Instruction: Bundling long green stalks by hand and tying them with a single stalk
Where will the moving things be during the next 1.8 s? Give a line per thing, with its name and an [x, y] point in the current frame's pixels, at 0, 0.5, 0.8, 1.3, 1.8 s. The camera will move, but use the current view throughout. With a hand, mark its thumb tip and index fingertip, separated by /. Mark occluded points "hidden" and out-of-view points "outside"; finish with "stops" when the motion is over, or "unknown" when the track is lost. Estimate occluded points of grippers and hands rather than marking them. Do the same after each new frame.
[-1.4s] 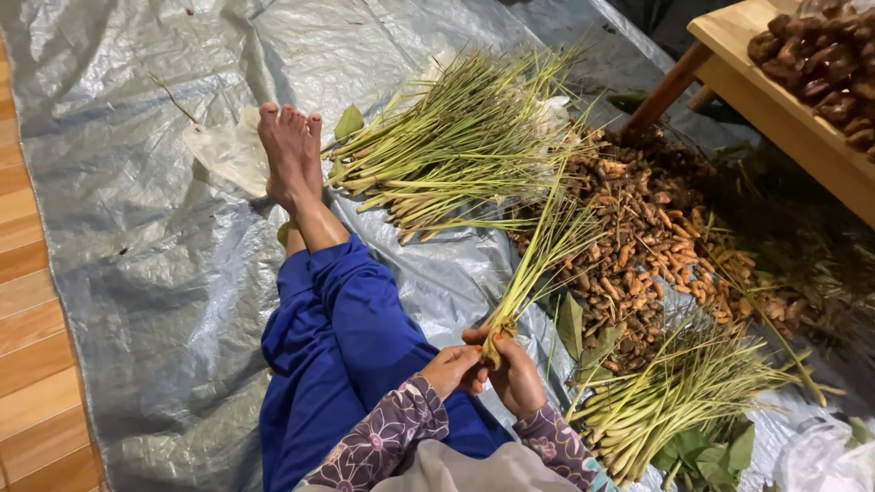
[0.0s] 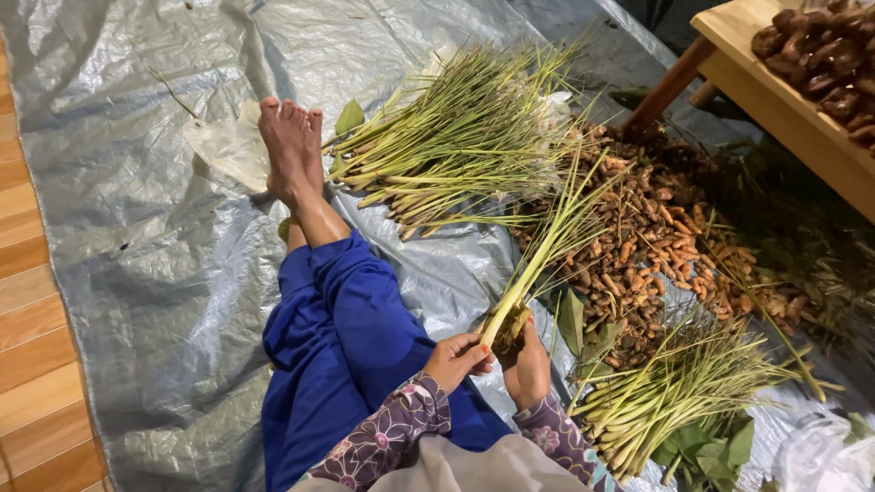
right hand: [528, 316]/[510, 312] [502, 331]/[491, 320] [501, 325]/[493, 318] [511, 307]/[507, 305] [508, 310]/[502, 307]

